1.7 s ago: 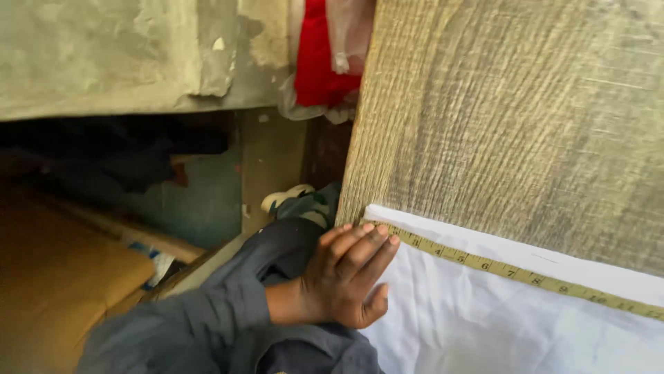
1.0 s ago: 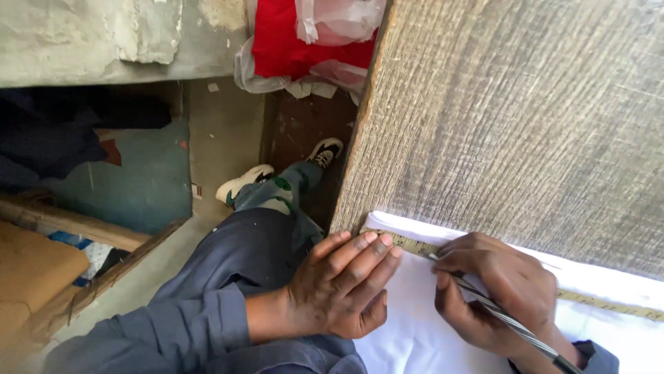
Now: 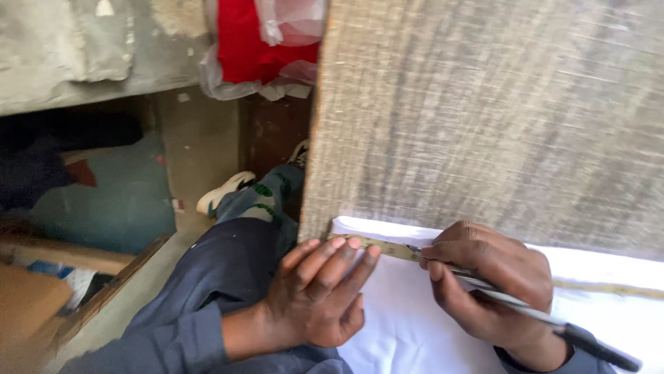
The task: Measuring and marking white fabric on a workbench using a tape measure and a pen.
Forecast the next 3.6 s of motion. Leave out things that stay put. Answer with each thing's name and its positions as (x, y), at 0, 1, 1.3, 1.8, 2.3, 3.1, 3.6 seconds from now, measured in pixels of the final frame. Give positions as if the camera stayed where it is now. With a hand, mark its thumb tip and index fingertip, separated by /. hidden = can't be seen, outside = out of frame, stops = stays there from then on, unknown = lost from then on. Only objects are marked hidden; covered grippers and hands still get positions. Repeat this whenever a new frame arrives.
black and white striped pen: (519, 305) (587, 329) (566, 324) (573, 322) (629, 334) (662, 346) outside
left hand: (365, 302)/(377, 252) (377, 301)/(372, 251) (374, 301)/(374, 253) (375, 302)/(374, 253) (381, 305)/(371, 254) (384, 302)/(369, 255) (378, 302)/(365, 255)
right hand: (430, 263)/(425, 258) (500, 277)/(501, 267) (483, 277)/(487, 263) (491, 272)/(491, 258) (551, 299)/(547, 284) (568, 288)/(568, 278) (629, 318)/(621, 306)

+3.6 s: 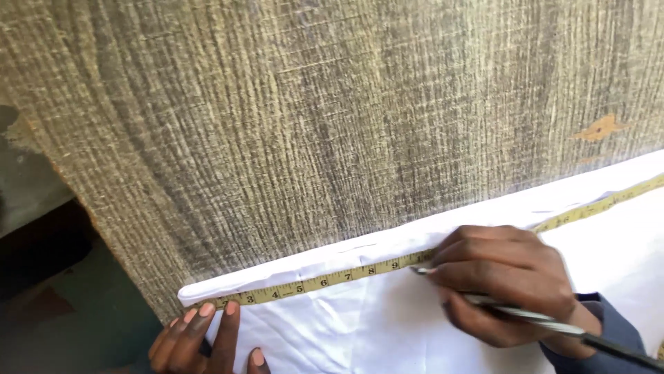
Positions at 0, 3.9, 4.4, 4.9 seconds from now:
black and white striped pen: (529, 317) outside outside outside
right hand: (437, 287)/(435, 275) (627, 238)/(617, 237) (642, 253)/(625, 243) outside/(657, 276)

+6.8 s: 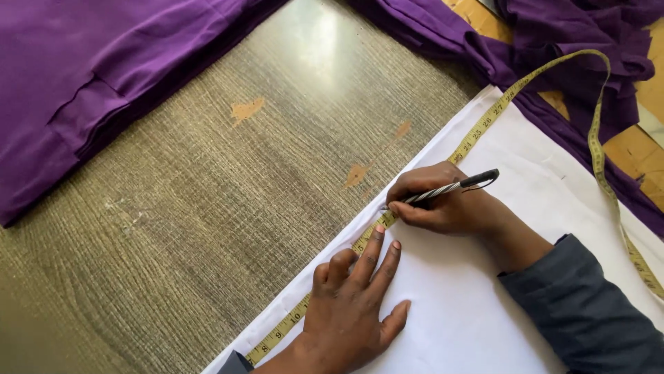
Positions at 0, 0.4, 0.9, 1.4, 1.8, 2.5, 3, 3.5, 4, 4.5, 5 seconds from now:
black and white striped pen: (441, 191) (440, 192) (469, 169) (480, 157) (478, 158) (504, 129) (525, 140) (519, 140) (518, 140) (553, 122) (545, 128)
left hand: (408, 304)/(396, 245) (409, 304)/(396, 245) (409, 306)/(397, 246) (409, 306)/(397, 245) (409, 305)/(397, 245) (409, 306)/(395, 244) (408, 304)/(397, 246) (409, 306)/(397, 246) (408, 307)/(399, 246) (417, 313)/(400, 251) (509, 219)/(498, 202)
right hand: (393, 205)/(389, 205) (391, 205)/(389, 206) (416, 189)/(418, 195) (429, 174)/(429, 180) (427, 176)/(425, 180) (443, 145)/(444, 151) (464, 150)/(462, 146) (462, 152)/(457, 153) (459, 150)/(457, 151) (493, 127)/(491, 126) (485, 133)/(487, 126)

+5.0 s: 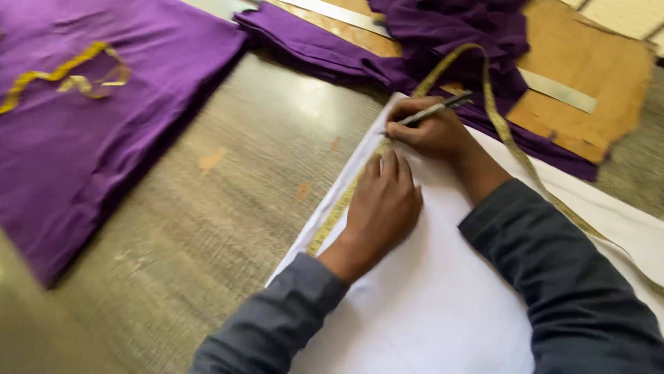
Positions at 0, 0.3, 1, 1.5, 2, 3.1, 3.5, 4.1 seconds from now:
black and white striped pen: (427, 112) (427, 107) (426, 108) (423, 108) (450, 88) (443, 91) (443, 91) (462, 71)
left hand: (416, 192)/(402, 180) (419, 179)/(397, 144) (418, 181)/(395, 139) (419, 181)/(397, 141) (422, 170)/(403, 128) (431, 159)/(408, 114) (431, 159)/(407, 113) (394, 135)/(399, 120)
right hand: (383, 129)/(385, 123) (389, 117)/(387, 117) (390, 122)/(386, 119) (388, 121)/(386, 120) (409, 95)/(408, 96) (408, 95)/(407, 95) (410, 95)/(411, 97) (428, 68)/(422, 90)

